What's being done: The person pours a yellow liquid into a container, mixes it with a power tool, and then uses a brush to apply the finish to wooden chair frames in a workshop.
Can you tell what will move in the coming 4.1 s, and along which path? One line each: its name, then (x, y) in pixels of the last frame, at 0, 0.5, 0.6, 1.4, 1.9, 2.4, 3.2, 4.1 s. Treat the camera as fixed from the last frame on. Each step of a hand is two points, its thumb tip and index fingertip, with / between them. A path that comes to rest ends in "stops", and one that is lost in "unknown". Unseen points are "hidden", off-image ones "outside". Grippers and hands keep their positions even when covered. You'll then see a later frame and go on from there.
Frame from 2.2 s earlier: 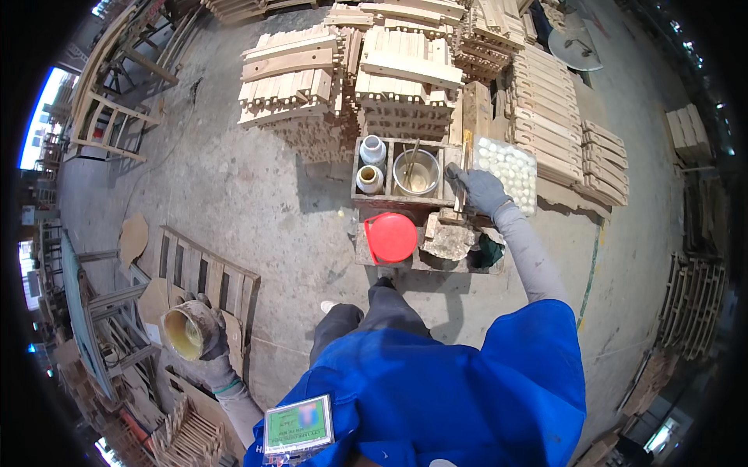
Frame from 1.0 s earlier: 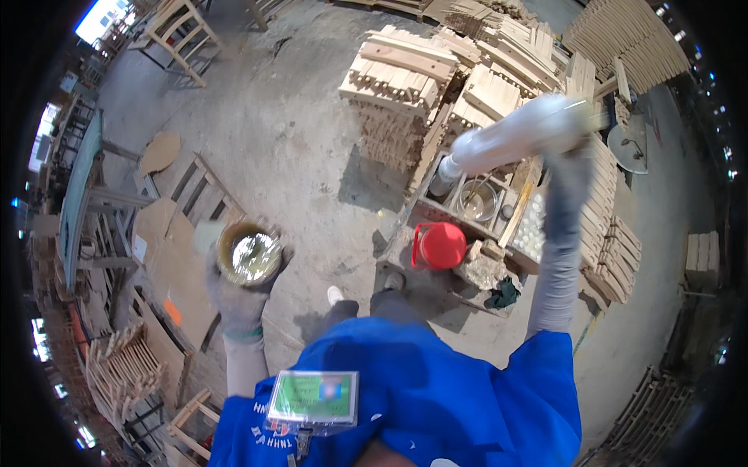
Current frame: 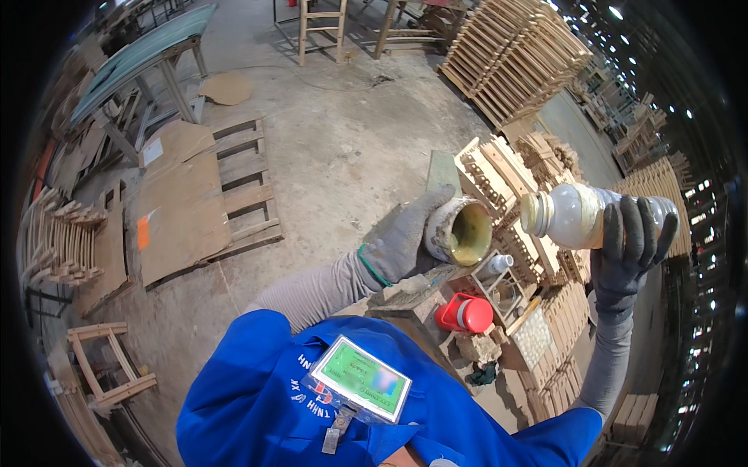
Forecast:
crusted mixing cup with flat green base plate: (459, 230) (440, 226) (442, 227) (445, 238) (449, 241) (438, 248) (439, 257) (439, 250)
clear plastic bottle of yellow liquid: (598, 218) (580, 197) (585, 198) (611, 222) (609, 216) (600, 221) (581, 246) (545, 271)
left hand: (448, 186)/(477, 204) (424, 184)/(457, 201) (428, 183)/(459, 199) (425, 192)/(457, 202) (432, 191)/(464, 207) (435, 228)/(454, 215) (421, 203)/(457, 219) (409, 210)/(449, 207)
right hand: (608, 215)/(606, 206) (589, 191)/(577, 183) (590, 191)/(579, 184) (598, 213)/(600, 212) (596, 207)/(594, 209) (616, 197)/(601, 212) (592, 247)/(600, 226) (559, 300)/(571, 254)

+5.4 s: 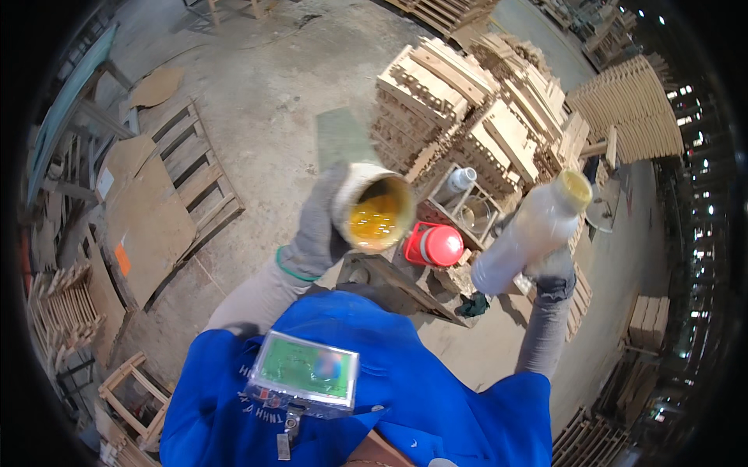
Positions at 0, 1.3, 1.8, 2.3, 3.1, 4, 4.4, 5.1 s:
crusted mixing cup with flat green base plate: (374, 208) (315, 212) (351, 187) (304, 212) (268, 231) (265, 233) (286, 223) (372, 170)
clear plastic bottle of yellow liquid: (532, 231) (448, 196) stops
white plastic bottle: (457, 183) (468, 175) (568, 158) (462, 198) (328, 251) (354, 228) (417, 204) (503, 189)
left hand: (335, 163)/(374, 166) (274, 190)/(317, 183) (333, 175)/(344, 150) (259, 157)/(310, 156) (226, 182)/(267, 175) (219, 181)/(269, 174) (229, 169)/(281, 161) (309, 107)/(394, 119)
right hand: (519, 271)/(519, 206) (462, 183)/(470, 165) (555, 171)/(575, 135) (468, 182)/(486, 178) (404, 196)/(355, 210) (422, 197)/(421, 168) (413, 218)/(458, 157) (509, 188)/(542, 164)

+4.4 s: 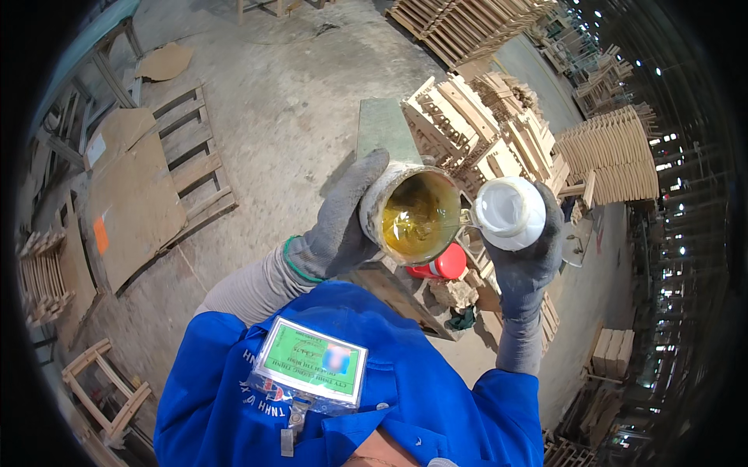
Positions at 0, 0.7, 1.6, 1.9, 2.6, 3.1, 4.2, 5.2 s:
crusted mixing cup with flat green base plate: (411, 212) (462, 182) (378, 156) (290, 110) (277, 20) outside outside (276, 13)
white plastic bottle: (512, 212) (543, 210) (500, 197) (468, 202) hidden hidden hidden hidden
left hand: (359, 154)/(418, 161) (459, 129)/(492, 153) (389, 132)/(405, 130) (300, 92)/(303, 85) (279, 11)/(278, 6) outside outside (278, 13)/(278, 14)
right hand: (486, 225)/(538, 188) (541, 213)/(571, 199) (492, 201)/(507, 189) (475, 210)/(484, 199) (420, 80)/(423, 83) outside/(372, 6) outside (290, 17)/(291, 19)

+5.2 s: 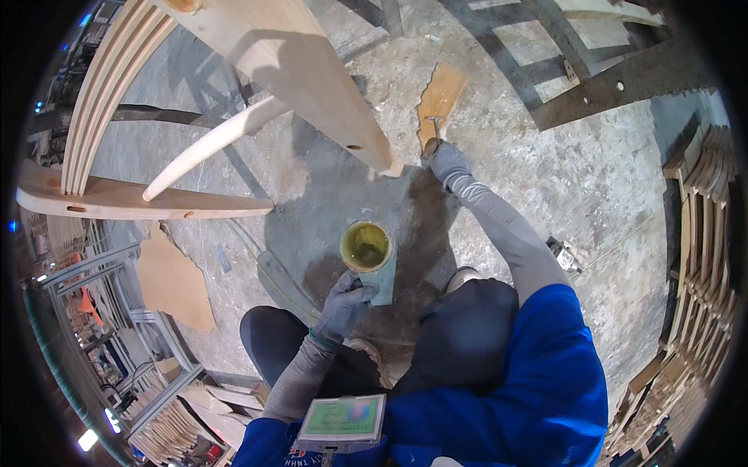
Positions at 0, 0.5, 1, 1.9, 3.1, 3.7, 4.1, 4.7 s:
crusted mixing cup with flat green base plate: (367, 248) (408, 237) (454, 235) (473, 257) stops
metal stirring rod: (436, 131) (461, 132) (560, 260) (448, 266) (479, 276) stops
silver pneumatic drill: (563, 256) (563, 256) (563, 256) (552, 263) (570, 299) (498, 345) (494, 342) (483, 325)
left hand: (373, 292)/(376, 264) (405, 279)/(409, 261) (441, 260)/(440, 259) (418, 264)/(423, 260) (480, 280)/(488, 284) (478, 278)/(484, 280) (477, 281)/(482, 284) (476, 331)/(481, 288)
right hand: (433, 151)/(437, 149) (468, 136)/(460, 141) (560, 271)/(549, 265) (543, 285)/(540, 279) (557, 310)/(563, 311) (502, 366)/(515, 338) (498, 362)/(512, 335) (490, 342)/(505, 325)

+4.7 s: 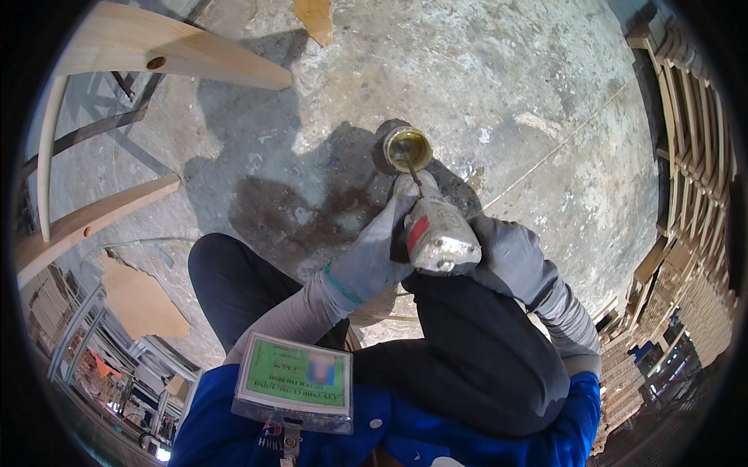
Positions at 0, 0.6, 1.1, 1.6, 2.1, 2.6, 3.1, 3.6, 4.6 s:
silver pneumatic drill: (442, 236) (433, 242) (428, 249) (421, 247) (433, 250) (420, 254) (426, 245) (422, 254) (439, 245)
left hand: (432, 247)/(421, 183) (412, 218)/(425, 193) (401, 207)/(429, 207) (397, 206)/(432, 206) (403, 203)/(441, 210) (401, 205)/(434, 214) (406, 205)/(429, 196) (401, 204)/(435, 217) (429, 231)/(434, 202)
right hand: (459, 257)/(474, 229) (453, 264)/(469, 233) (451, 269)/(466, 243) (446, 266)/(461, 241) (454, 276)/(471, 249) (444, 274)/(461, 249) (445, 266)/(463, 243) (448, 273)/(456, 233) (457, 270)/(474, 240)

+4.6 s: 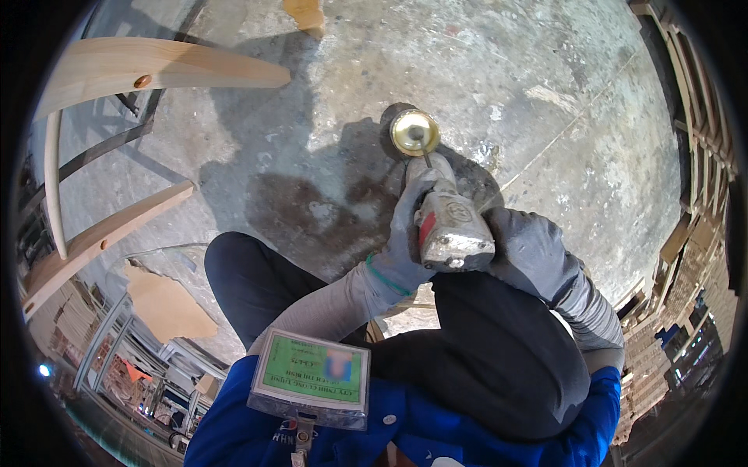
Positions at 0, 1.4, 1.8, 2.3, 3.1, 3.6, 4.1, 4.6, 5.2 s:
metal stirring rod: (425, 156) (422, 160) (411, 164) (415, 153) (417, 155) (409, 165) (423, 161) (419, 150) (415, 145)
silver pneumatic drill: (452, 230) (444, 230) (438, 237) (430, 225) (437, 228) (428, 236) (443, 235) (444, 236) (432, 233)
left hand: (440, 216)/(444, 185) (409, 179)/(449, 183) (405, 195)/(442, 192) (396, 169)/(437, 180) (400, 174)/(443, 177) (393, 184)/(437, 195) (408, 176)/(448, 188) (428, 161)/(445, 172) (419, 156)/(435, 164)
right hand: (473, 256)/(490, 223) (457, 263)/(482, 224) (451, 268)/(477, 227) (449, 254)/(473, 218) (455, 255)/(476, 219) (452, 261)/(469, 225) (466, 259)/(476, 204) (468, 259)/(487, 231) (458, 256)/(474, 218)

